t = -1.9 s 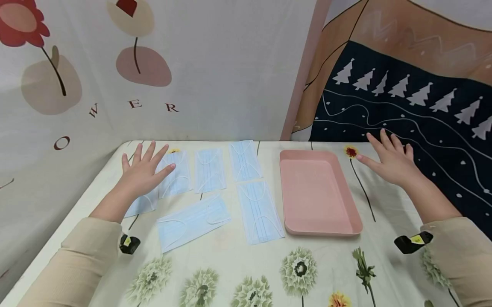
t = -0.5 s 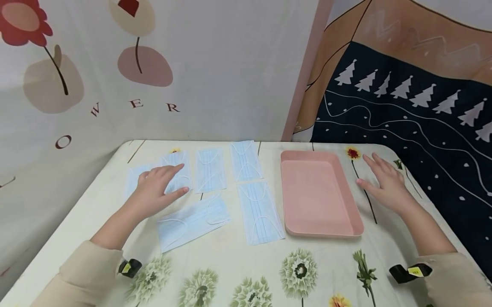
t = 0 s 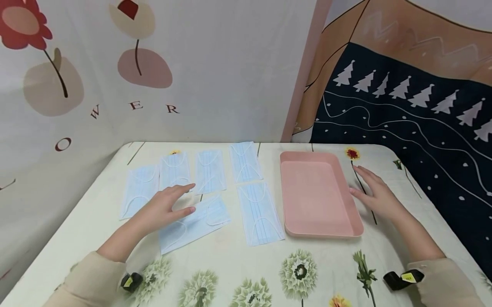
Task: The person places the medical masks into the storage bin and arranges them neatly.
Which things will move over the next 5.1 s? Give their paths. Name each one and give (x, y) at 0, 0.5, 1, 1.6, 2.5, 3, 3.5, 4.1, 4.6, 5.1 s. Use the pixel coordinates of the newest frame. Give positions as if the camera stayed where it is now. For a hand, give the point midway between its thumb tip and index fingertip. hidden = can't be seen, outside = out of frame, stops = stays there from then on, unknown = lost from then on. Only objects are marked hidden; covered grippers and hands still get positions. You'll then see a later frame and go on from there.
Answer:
light blue medical mask: (194, 225) (194, 225) (194, 225) (195, 226) (194, 230) (198, 229) (212, 215) (226, 197) (243, 190) (262, 183)
left hand: (187, 197) (192, 205) (191, 208) (194, 211) (194, 217) (198, 216) (206, 208) (216, 192) (233, 186) (252, 179)
right hand: (347, 177) (342, 182) (341, 186) stops

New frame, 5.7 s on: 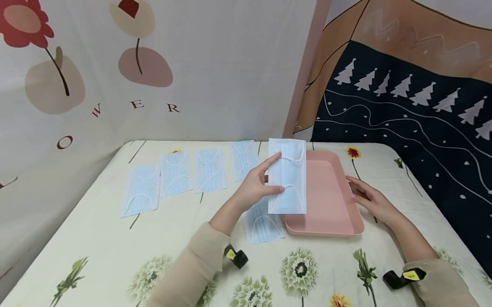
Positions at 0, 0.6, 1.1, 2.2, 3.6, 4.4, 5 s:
light blue medical mask: (288, 176) (304, 177) (310, 181) (320, 192) (321, 197) stops
left hand: (276, 171) (294, 172) (302, 175) (307, 185) (310, 189) (302, 173) (269, 170)

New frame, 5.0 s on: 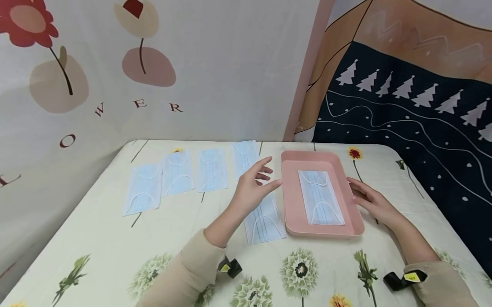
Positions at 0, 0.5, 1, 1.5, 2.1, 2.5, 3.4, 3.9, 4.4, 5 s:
light blue medical mask: (262, 213) (262, 213) (262, 213) (262, 213) (262, 212) (262, 212) (263, 206) (264, 204) (257, 191) (268, 179)
left hand: (270, 170) (249, 182) (243, 195) (243, 202) (249, 205) (251, 207) (252, 200) (251, 197) (247, 184) (258, 172)

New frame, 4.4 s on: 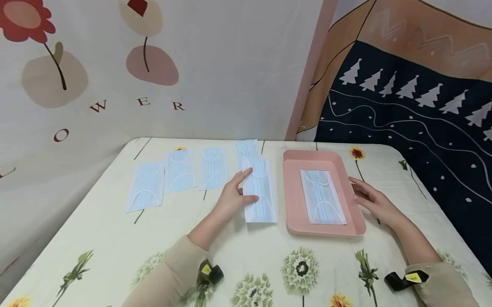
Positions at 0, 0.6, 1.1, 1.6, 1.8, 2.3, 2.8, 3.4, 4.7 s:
light blue medical mask: (259, 190) (270, 178) (293, 174) (310, 178) (316, 183) (321, 188) (324, 191) (326, 197) (324, 199)
left hand: (248, 183) (260, 171) (282, 167) (299, 172) (304, 175) (311, 179) (314, 183) (312, 189) (311, 194)

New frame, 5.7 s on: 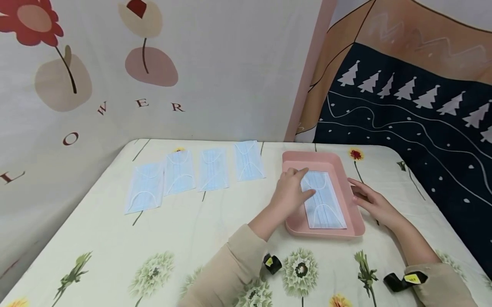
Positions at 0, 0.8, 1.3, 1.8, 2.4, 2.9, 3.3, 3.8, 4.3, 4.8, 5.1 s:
left hand: (305, 180) (259, 162) (243, 157) stops

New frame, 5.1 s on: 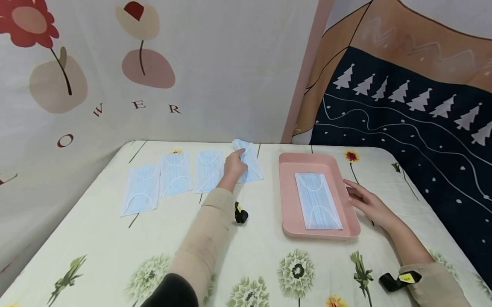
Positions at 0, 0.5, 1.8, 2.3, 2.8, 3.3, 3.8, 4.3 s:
light blue medical mask: (248, 160) (248, 160) (256, 153) (270, 152) (292, 161) (312, 175) (317, 188) (319, 193)
left hand: (237, 158) (237, 158) (247, 147) (261, 146) (282, 154) (301, 168) (309, 179) (310, 185)

